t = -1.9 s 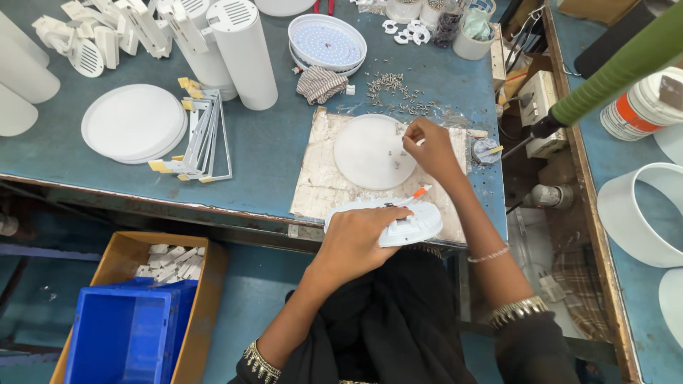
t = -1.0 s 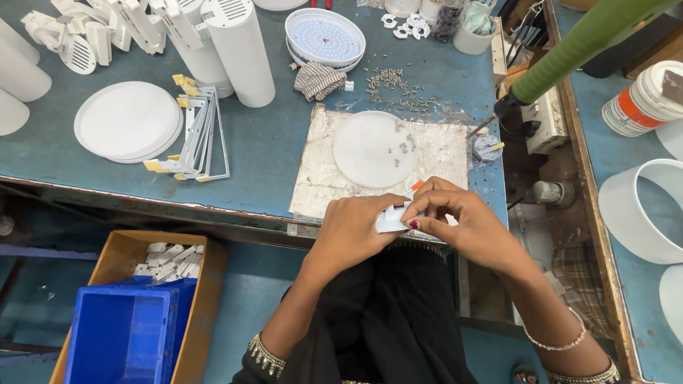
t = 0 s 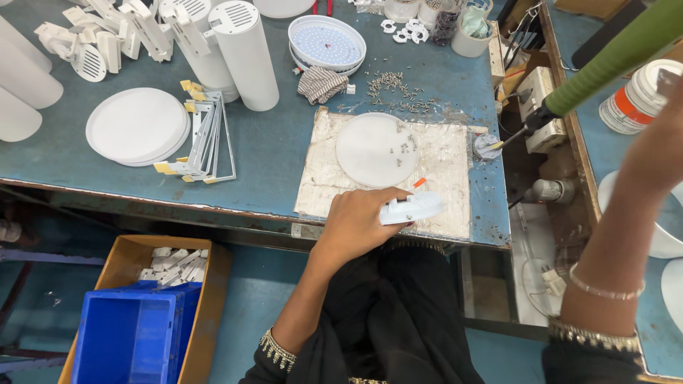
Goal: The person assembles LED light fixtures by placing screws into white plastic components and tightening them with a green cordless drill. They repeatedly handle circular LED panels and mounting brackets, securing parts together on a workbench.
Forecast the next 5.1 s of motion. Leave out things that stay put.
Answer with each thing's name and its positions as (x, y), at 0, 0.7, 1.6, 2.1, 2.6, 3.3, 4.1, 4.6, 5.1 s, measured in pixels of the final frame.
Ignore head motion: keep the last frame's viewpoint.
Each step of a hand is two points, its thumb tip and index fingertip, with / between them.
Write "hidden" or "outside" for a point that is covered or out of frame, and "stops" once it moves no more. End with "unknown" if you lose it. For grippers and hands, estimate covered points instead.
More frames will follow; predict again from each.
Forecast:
round white LED fixture with diffuser: (397, 208) (342, 227) (315, 228) (316, 228) (340, 223) (342, 269) (430, 8) (391, 88) (391, 88)
round ribbed white LED panel with orange connector: (327, 42) (327, 42) (327, 42) (327, 42) (327, 42) (327, 42) (327, 42) (334, 64) (319, 66)
green electric screwdriver: (614, 62) (602, 148) (512, 287) (508, 281) (450, 247) (637, 248) (496, 142) stops
translucent round dish holding screws: (377, 150) (377, 150) (377, 150) (377, 150) (377, 150) (377, 150) (377, 150) (377, 150) (358, 162)
left hand: (411, 224)/(408, 199) (363, 241)/(363, 212) (347, 241)/(344, 210) (346, 241)/(344, 212) (367, 232)/(366, 208) (353, 272)/(351, 244) (392, 1)/(383, 23) (346, 56)/(318, 25) (327, 56)/(314, 46)
right hand: (646, 88)/(662, 73) outside/(598, 139) outside/(633, 281) outside/(625, 269) (622, 237)/(581, 195) outside/(624, 202) (437, 188)/(440, 179) (419, 201)/(419, 197) (369, 199)/(381, 181)

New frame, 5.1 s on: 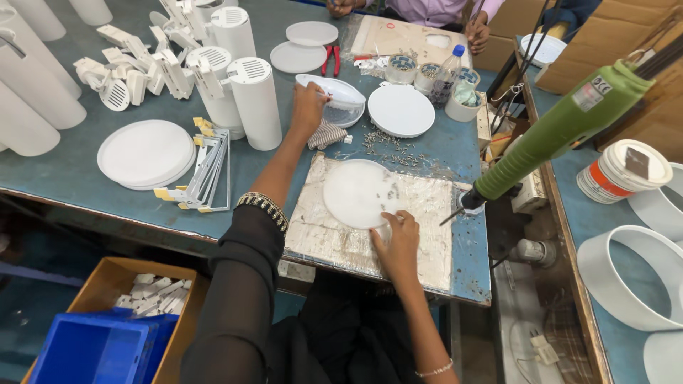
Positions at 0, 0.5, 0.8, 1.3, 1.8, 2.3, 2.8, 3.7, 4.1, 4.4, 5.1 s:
round ribbed white LED panel with orange connector: (331, 94) (378, 107) (385, 198) (393, 216) (404, 236) (393, 240) (421, 244) stops
green electric screwdriver: (555, 133) (555, 133) (555, 133) (555, 133) (555, 133) (555, 133) (546, 153) (447, 199) (442, 206) (426, 214) (472, 199)
small black cable clamp: hidden hidden (397, 200) (405, 217) (407, 241) (400, 241) (393, 241) (419, 245) (420, 250) (417, 252) (420, 242)
left hand: (336, 91)/(325, 80) (331, 103)/(335, 115) (337, 208)/(352, 211) (371, 214)/(379, 222) (406, 183)/(392, 185) (400, 232)/(384, 198) (379, 224)/(380, 214) (419, 252)/(417, 246) (422, 257)/(419, 251) (418, 259)/(415, 253) (422, 251)/(419, 244)
right hand: (371, 232)/(384, 214) (382, 184)/(416, 162) (427, 219)/(432, 199) (423, 229)/(425, 215) (444, 237)/(437, 244) (436, 251)/(434, 268) (632, 150)/(601, 124) (589, 190)/(506, 169) (589, 202)/(504, 176) (565, 200)/(490, 184) (576, 178)/(496, 167)

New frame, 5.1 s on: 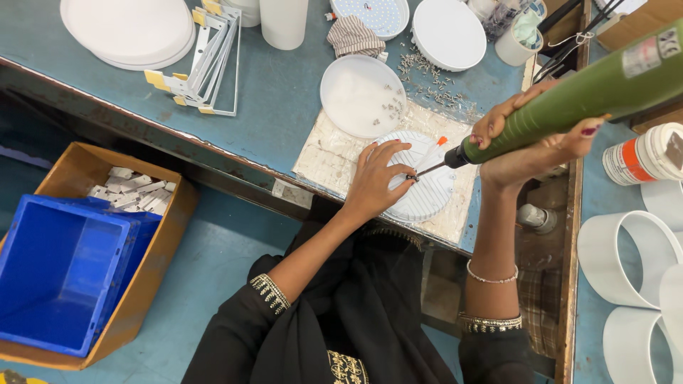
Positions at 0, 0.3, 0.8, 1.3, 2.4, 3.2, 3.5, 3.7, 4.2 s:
green electric screwdriver: (571, 101) (561, 96) (523, 120) (500, 120) (489, 123) hidden hidden hidden hidden
small black cable clamp: (412, 177) (413, 177) (418, 172) (423, 168) (413, 175) (412, 173) (416, 169) (421, 164) (427, 162)
left hand: (412, 185)/(411, 178) (413, 184)/(412, 176) (421, 181)/(419, 172) (425, 179)/(421, 172) (413, 184)/(409, 176) (405, 179)/(408, 171) (412, 175)/(412, 169) (414, 170)/(415, 165) (420, 170)/(420, 163)
right hand: (606, 135)/(521, 109) (588, 133)/(515, 108) (541, 140)/(509, 119) (511, 96)/(504, 127) (491, 103)/(489, 115) (477, 141)/(471, 149) (451, 139)/(447, 143) (425, 146)/(423, 148) (426, 155)/(424, 153)

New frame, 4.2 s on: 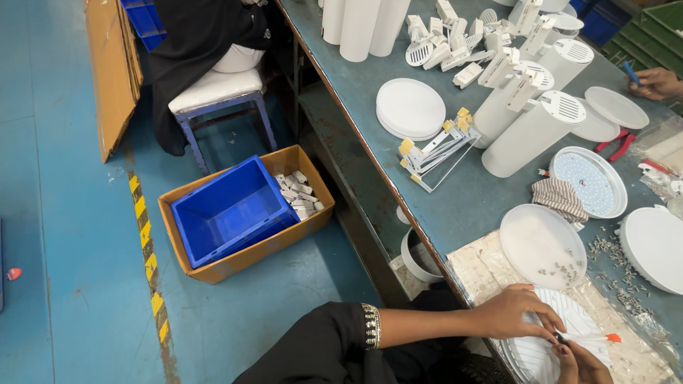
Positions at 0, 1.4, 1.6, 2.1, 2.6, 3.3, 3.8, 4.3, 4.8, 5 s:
small black cable clamp: (561, 339) (581, 357) outside outside outside outside outside outside outside outside
left hand: (549, 341)/(553, 333) (576, 359)/(573, 355) outside outside outside outside outside outside outside outside
right hand: (564, 331)/(562, 329) (582, 368)/(588, 369) outside outside outside outside outside outside outside outside

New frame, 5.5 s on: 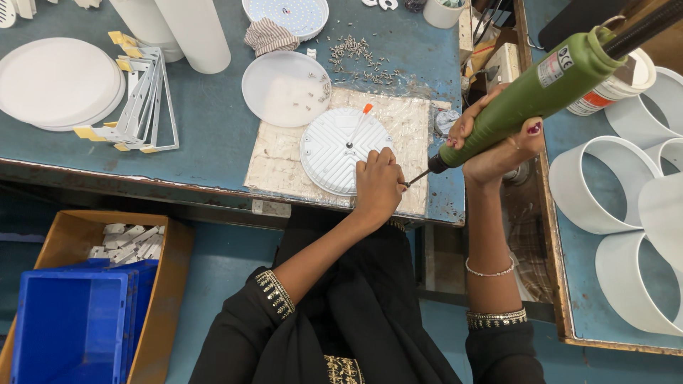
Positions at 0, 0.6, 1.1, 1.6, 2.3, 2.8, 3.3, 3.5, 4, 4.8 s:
green electric screwdriver: (523, 102) (512, 77) (481, 86) (526, 38) outside stops
small black cable clamp: (406, 185) (407, 181) (401, 182) (360, 158) (299, 124) (301, 121) (301, 120) (302, 122) (300, 121) (313, 111)
left hand: (404, 188)/(400, 186) (405, 183)/(402, 181) (398, 184)/(395, 181) (345, 158)/(343, 152) (295, 128)/(293, 123) (298, 124)/(296, 121) (297, 125)/(295, 119) (298, 126)/(296, 122) (296, 125)/(293, 120) (310, 114)/(306, 112)
right hand: (547, 122)/(485, 107) (544, 117)/(478, 105) (515, 115)/(456, 103) (550, 72)/(529, 45) (336, 131)/(336, 128) (336, 127)/(334, 125) (336, 130)/(336, 127) (339, 135)/(337, 131) (340, 130)/(338, 127) (354, 120)/(350, 119)

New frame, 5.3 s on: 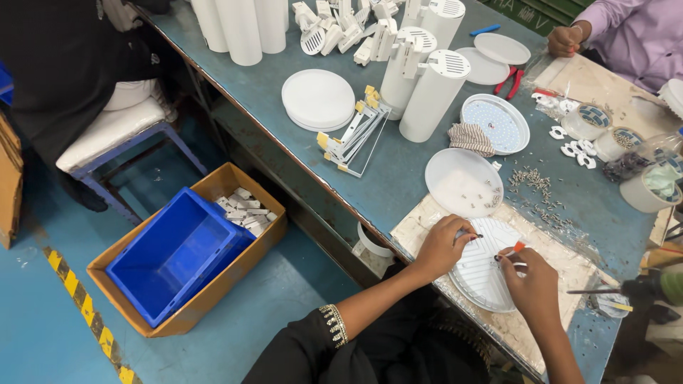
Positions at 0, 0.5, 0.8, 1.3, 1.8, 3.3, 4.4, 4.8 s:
round ribbed white LED panel with orange connector: (492, 265) (490, 261) (490, 263) (493, 282) (499, 277) stops
green electric screwdriver: (667, 286) (667, 286) (667, 286) (667, 286) (667, 286) (667, 286) outside outside
small black cable clamp: (477, 236) hidden hidden hidden (495, 291) (492, 279) (497, 281) (498, 279)
left hand: (473, 238)/(469, 234) (468, 251)/(470, 245) (483, 278)/(495, 277) (486, 297)/(492, 296) (490, 301)/(493, 292) (483, 280)/(484, 275) (490, 283)/(493, 277) (490, 282)/(494, 277)
right hand: (504, 259)/(505, 252) (471, 293)/(484, 279) (508, 299)/(507, 280) (508, 312)/(516, 295) (509, 306)/(511, 298) (505, 288)/(499, 282) outside outside

